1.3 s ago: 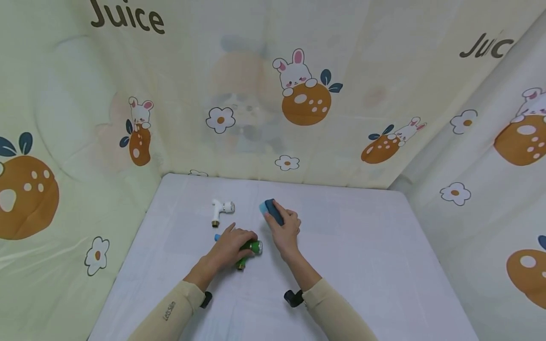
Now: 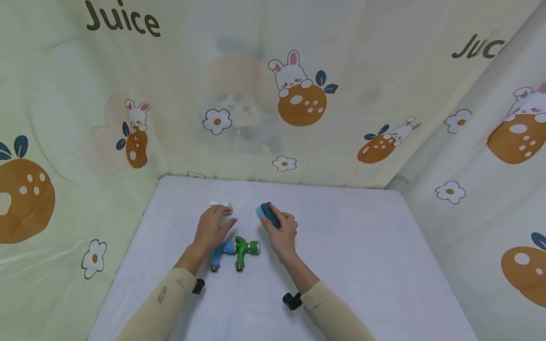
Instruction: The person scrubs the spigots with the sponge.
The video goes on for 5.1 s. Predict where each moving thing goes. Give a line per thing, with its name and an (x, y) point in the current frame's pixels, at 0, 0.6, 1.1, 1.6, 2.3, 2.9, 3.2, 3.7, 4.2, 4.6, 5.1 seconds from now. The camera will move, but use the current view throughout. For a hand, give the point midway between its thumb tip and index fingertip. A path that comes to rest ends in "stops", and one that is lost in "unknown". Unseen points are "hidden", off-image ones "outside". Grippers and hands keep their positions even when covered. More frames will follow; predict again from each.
white spigot: (219, 207) (220, 208) (222, 210) (224, 213) (227, 210) (240, 210) (241, 211) (241, 212) (246, 210) (248, 212) (248, 216)
blue sponge: (268, 214) (266, 216) (264, 217) (264, 217) (263, 217) (255, 214) (257, 213) (257, 212) (260, 211) stops
left hand: (244, 214) (235, 208) (235, 208) (238, 213) (239, 211) (255, 209) (259, 210) (259, 209) (263, 212) stops
right hand: (275, 208) (274, 210) (271, 211) (272, 212) (270, 211) (264, 211) (265, 211) (264, 210) (268, 206) stops

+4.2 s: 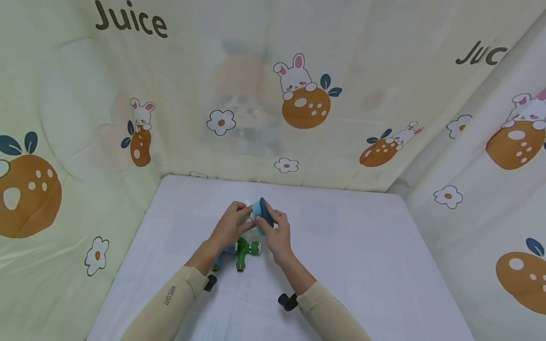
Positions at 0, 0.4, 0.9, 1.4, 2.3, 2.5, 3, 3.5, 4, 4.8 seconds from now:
white spigot: (249, 210) (251, 212) (251, 217) (251, 217) (250, 219) (250, 220) (250, 220) (250, 221) (254, 221) (259, 219)
blue sponge: (262, 212) (264, 212) (264, 212) (262, 209) (261, 206) (259, 206) (260, 204) (261, 204) (268, 204) (265, 201)
left hand: (265, 213) (267, 213) (269, 211) (266, 207) (264, 206) (263, 206) (263, 205) (260, 200) (263, 202) (269, 211)
right hand: (270, 207) (273, 206) (273, 206) (273, 203) (274, 202) (273, 202) (273, 202) (271, 203) (277, 203) (278, 200)

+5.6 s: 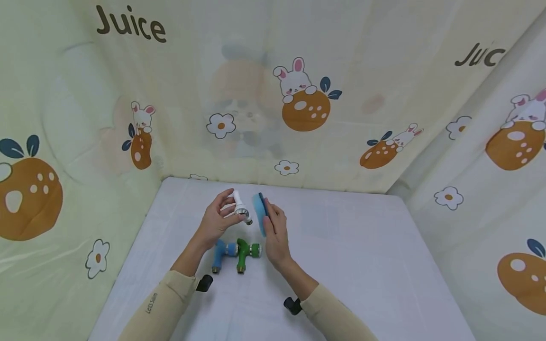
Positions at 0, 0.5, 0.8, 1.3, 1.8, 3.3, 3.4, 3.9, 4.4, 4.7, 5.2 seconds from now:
white spigot: (241, 207) (243, 206) (248, 210) (248, 210) (252, 212) (247, 208) (244, 206) (238, 200) (234, 200) (235, 201) (240, 206)
blue sponge: (260, 211) (254, 212) (255, 208) (255, 206) (257, 206) (271, 210) (270, 209) (252, 209) (249, 209) (251, 209) (256, 211)
left hand: (249, 202) (255, 206) (258, 207) (259, 205) (265, 208) (258, 205) (253, 201) (248, 198) (245, 198) (247, 199) (251, 202)
right hand: (275, 205) (266, 209) (269, 204) (270, 203) (272, 204) (283, 203) (283, 202) (263, 210) (257, 210) (256, 214) (257, 215)

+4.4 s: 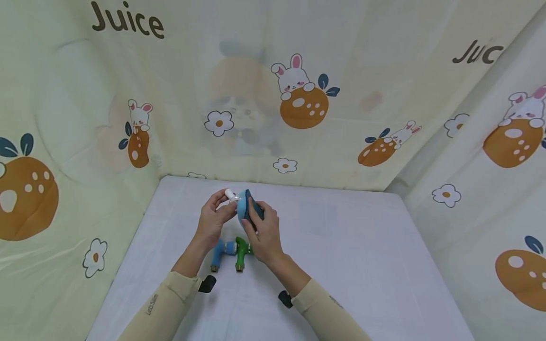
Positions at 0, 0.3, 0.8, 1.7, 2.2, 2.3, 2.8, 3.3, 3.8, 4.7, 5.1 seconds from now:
white spigot: (233, 198) (233, 200) (239, 205) (243, 208) (245, 210) (246, 210) (249, 212) (240, 205) (233, 199) (237, 200) (238, 201)
blue sponge: (247, 207) (249, 207) (254, 209) (256, 222) (254, 232) (252, 234) (252, 237) (263, 213) (257, 208) (247, 213) (250, 209)
left hand: (244, 196) (245, 197) (250, 200) (256, 203) (259, 205) (259, 205) (261, 206) (248, 196) (240, 193) (253, 201) (253, 205)
right hand: (255, 209) (254, 212) (256, 214) (260, 217) (261, 216) (260, 217) (261, 217) (275, 205) (267, 207) (257, 212) (258, 208)

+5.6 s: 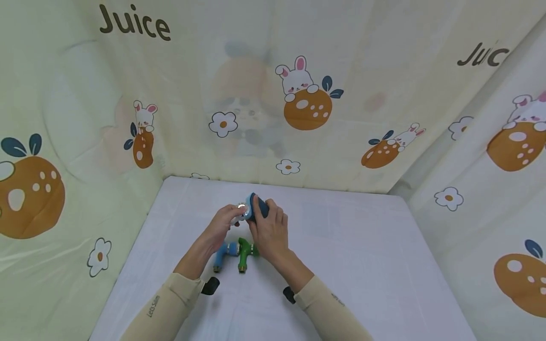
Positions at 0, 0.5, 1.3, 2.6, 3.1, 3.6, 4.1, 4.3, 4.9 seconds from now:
white spigot: (241, 210) (244, 213) (248, 214) (260, 216) (259, 218) (243, 203) (241, 199) (241, 201) (243, 204)
blue sponge: (256, 207) (258, 207) (260, 203) (272, 197) (271, 199) (267, 206) (253, 211) stops
left hand: (255, 210) (258, 212) (262, 212) (267, 211) (264, 203) (254, 198) (250, 194) (252, 197) (254, 201)
right hand: (260, 207) (263, 207) (269, 200) (284, 195) (281, 199) (283, 196) (266, 206) (263, 207) (262, 208)

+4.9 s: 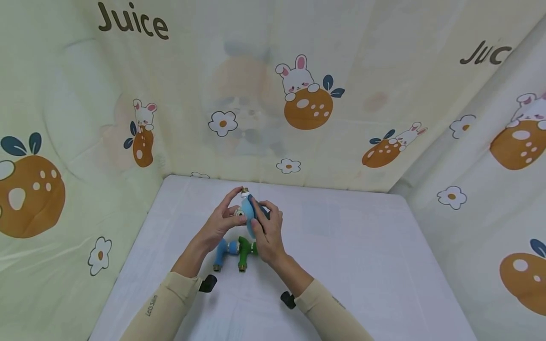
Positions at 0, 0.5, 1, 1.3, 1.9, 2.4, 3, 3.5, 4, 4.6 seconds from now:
white spigot: (243, 204) (242, 208) (243, 214) (243, 216) (245, 220) (246, 219) (236, 202) (237, 200) (239, 202) (244, 208)
blue sponge: (253, 213) (254, 212) (257, 210) (258, 209) (265, 202) (258, 207) (256, 210) (255, 212) (253, 210) (259, 210)

